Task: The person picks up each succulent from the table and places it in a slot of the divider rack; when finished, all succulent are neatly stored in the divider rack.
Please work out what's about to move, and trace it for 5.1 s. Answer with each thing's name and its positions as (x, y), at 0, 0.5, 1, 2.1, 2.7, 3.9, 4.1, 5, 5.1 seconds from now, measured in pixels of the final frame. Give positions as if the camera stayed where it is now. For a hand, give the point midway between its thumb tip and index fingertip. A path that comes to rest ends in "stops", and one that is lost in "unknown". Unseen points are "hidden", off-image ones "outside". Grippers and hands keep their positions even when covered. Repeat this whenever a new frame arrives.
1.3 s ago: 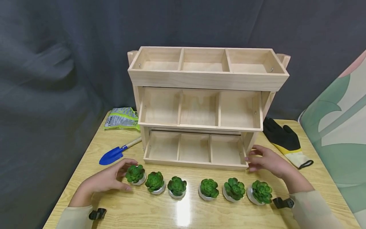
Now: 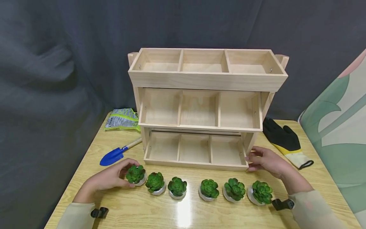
green succulent in white pot: (136, 176) (136, 173) (135, 170) (149, 150) (157, 148) (164, 147) stops
left hand: (142, 176) (141, 174) (140, 171) (153, 149) (161, 148) (167, 147) (168, 147) (167, 145) (165, 145)

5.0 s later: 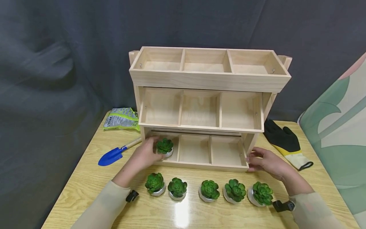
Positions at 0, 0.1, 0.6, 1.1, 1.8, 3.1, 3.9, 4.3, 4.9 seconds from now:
left hand: (167, 145) (165, 145) (159, 147) (152, 158) (152, 174) (160, 184) (163, 184) (163, 185) (158, 178)

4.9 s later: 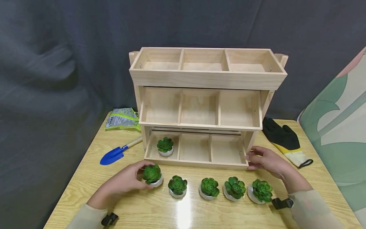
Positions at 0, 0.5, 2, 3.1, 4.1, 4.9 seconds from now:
green succulent in white pot: (153, 176) (159, 169) (192, 146) (197, 149) stops
left hand: (159, 176) (165, 169) (198, 147) (203, 150) (201, 144) (194, 147)

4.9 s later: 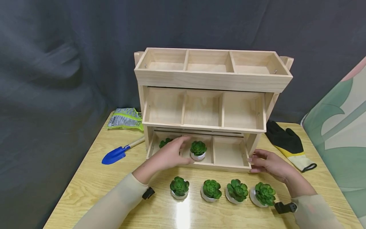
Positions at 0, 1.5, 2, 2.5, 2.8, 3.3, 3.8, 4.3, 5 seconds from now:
green succulent in white pot: (180, 188) (180, 188) (180, 188) (180, 188) (180, 188) (180, 188) (180, 186) (181, 178) (199, 166)
left hand: (197, 148) (179, 182) (181, 185) (184, 187) (184, 188) (184, 189) (184, 188) (186, 178) (203, 166)

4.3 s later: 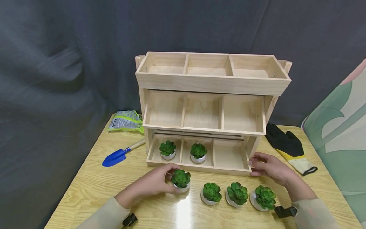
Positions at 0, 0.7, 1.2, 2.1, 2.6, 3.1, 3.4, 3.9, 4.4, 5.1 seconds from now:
green succulent in white pot: (181, 181) (198, 168) (210, 164) (226, 158) (230, 155) (235, 154) (235, 155) stops
left hand: (186, 181) (203, 168) (213, 166) (228, 158) (233, 156) (238, 155) (238, 155) (237, 161) (236, 164) (238, 159)

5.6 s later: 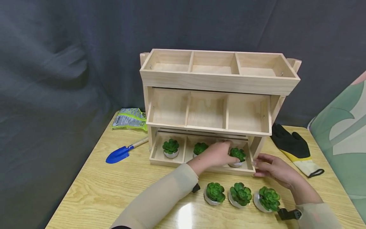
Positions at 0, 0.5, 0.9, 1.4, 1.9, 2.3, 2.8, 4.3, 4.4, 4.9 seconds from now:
left hand: (241, 152) (234, 146) (218, 145) (194, 146) (170, 145) (156, 142) (154, 143) (157, 145) stops
right hand: (258, 159) (258, 159) (258, 159) (258, 158) (257, 158) (258, 158) (258, 158) (258, 159) (259, 158) (279, 154)

